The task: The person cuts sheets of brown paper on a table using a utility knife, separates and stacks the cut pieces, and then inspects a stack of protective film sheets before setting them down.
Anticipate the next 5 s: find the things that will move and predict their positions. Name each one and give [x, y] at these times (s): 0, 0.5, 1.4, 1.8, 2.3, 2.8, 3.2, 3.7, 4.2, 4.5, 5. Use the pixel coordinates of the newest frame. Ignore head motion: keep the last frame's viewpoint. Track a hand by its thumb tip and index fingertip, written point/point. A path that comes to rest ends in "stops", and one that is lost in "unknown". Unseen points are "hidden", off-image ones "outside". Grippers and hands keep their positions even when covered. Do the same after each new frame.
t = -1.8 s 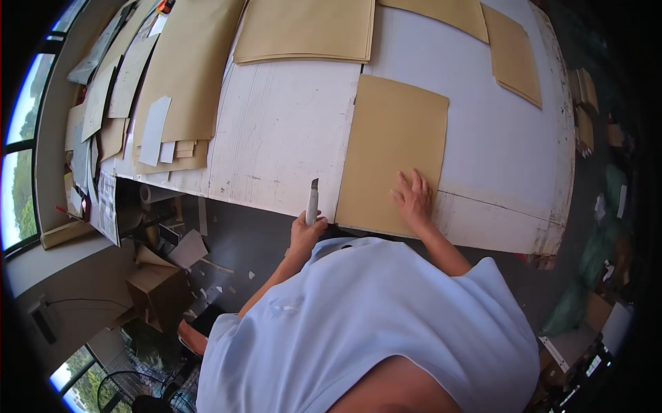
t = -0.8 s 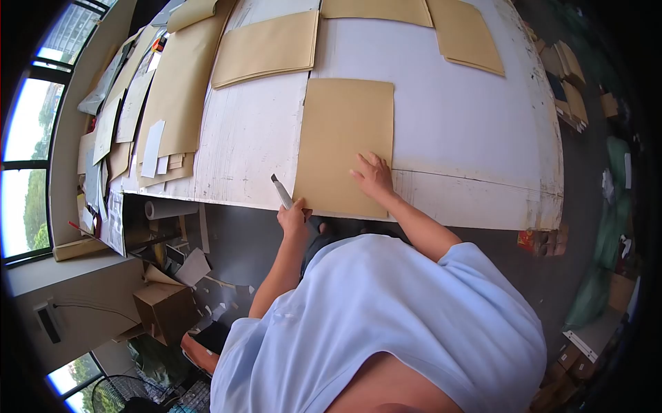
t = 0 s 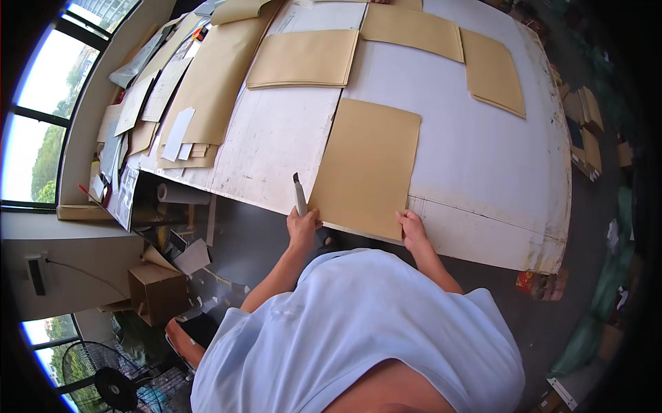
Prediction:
grey utility knife: [300, 195] [325, 194] [301, 183] [294, 186] [299, 188] [301, 188] [300, 191] [292, 164] [275, 149] [254, 142] [260, 161]
brown paper sheets with printed film backing: [367, 168] [383, 159] [374, 131] [422, 175] [419, 166] [466, 151] [467, 170] [436, 159] [381, 178] [364, 157] [349, 157]
left hand: [316, 208]/[313, 207] [336, 212]/[333, 207] [309, 198]/[310, 198] [303, 200]/[303, 199] [307, 203]/[307, 202] [307, 203]/[308, 201] [307, 206]/[307, 204] [301, 180]/[303, 175] [281, 158]/[291, 156] [267, 152]/[269, 152] [269, 173]/[269, 172]
right hand: [397, 210]/[394, 211] [400, 202]/[405, 198] [384, 200]/[377, 168] [453, 219]/[458, 214] [447, 230]/[445, 225] [470, 219]/[464, 211] [472, 213]/[471, 205] [480, 207]/[483, 193] [450, 207]/[447, 190] [440, 183]/[439, 168] [410, 195]/[413, 187]

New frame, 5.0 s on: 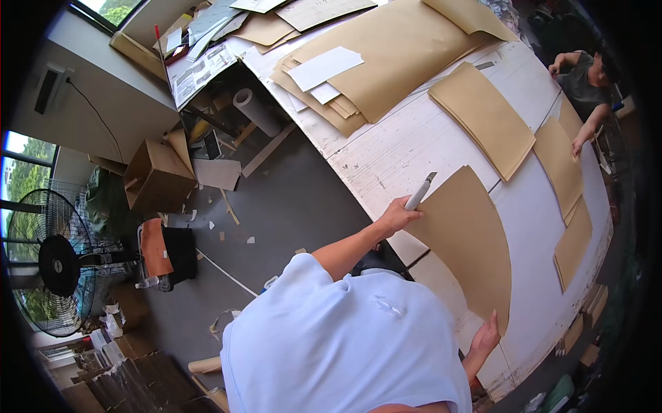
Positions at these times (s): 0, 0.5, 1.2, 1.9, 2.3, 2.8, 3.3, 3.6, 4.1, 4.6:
grey utility knife: [420, 193] [397, 185] [321, 175] [204, 126] [182, 97] [205, 80] [215, 81] stops
brown paper sheets with printed film backing: [471, 243] [459, 245] [411, 241] [250, 134] [224, 83] [230, 55] [228, 50] [227, 50] [226, 51] [246, 60]
left hand: [422, 213]/[419, 209] [402, 207]/[400, 203] [340, 193]/[338, 188] [210, 140]/[213, 135] [186, 105]/[191, 103] [211, 83]/[211, 85] [218, 81]/[219, 84] stops
right hand: [495, 313]/[496, 306] [485, 307]/[489, 297] [489, 263]/[486, 256] [299, 127]/[292, 117] [261, 68]/[255, 62] [242, 34]/[236, 31] [233, 27]/[228, 27] stops

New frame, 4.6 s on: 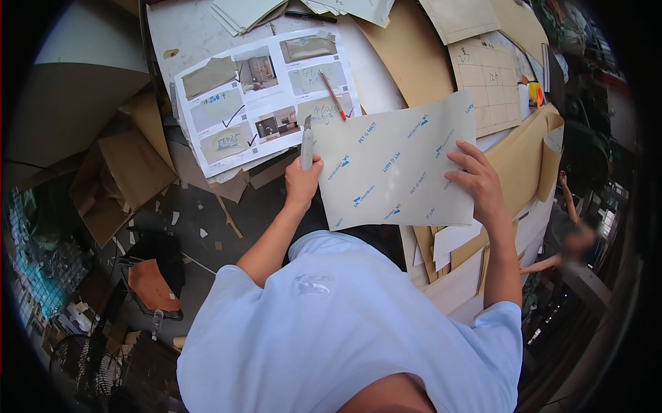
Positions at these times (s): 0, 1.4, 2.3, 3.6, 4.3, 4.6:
grey utility knife: [307, 146] [303, 146] [356, 148] [462, 327] [458, 321] [458, 318]
brown paper sheets with printed film backing: [396, 165] [394, 167] [439, 233] [416, 360] [436, 357] [435, 346]
left hand: [319, 162]/[316, 159] [318, 163]/[317, 160] [367, 176]/[364, 167] [449, 331]/[451, 328] [454, 324]/[451, 324] [454, 322]/[452, 320]

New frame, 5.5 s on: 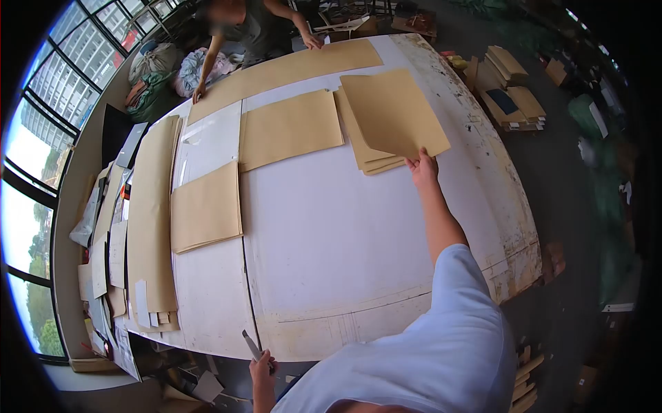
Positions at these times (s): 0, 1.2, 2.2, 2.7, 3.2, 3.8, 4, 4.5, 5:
grey utility knife: [253, 347] [286, 349] [222, 356] [204, 319] [201, 323] stops
brown paper sheets with printed film backing: [393, 114] [377, 119] stops
left hand: [268, 350]/[268, 353] [300, 358]/[298, 359] [229, 364]/[230, 364] [210, 331]/[212, 331] [205, 338]/[208, 338] [200, 337]/[203, 337] stops
right hand: [422, 148]/[419, 146] [347, 287]/[347, 288] [306, 324]/[318, 297] [294, 306]/[307, 299] unknown

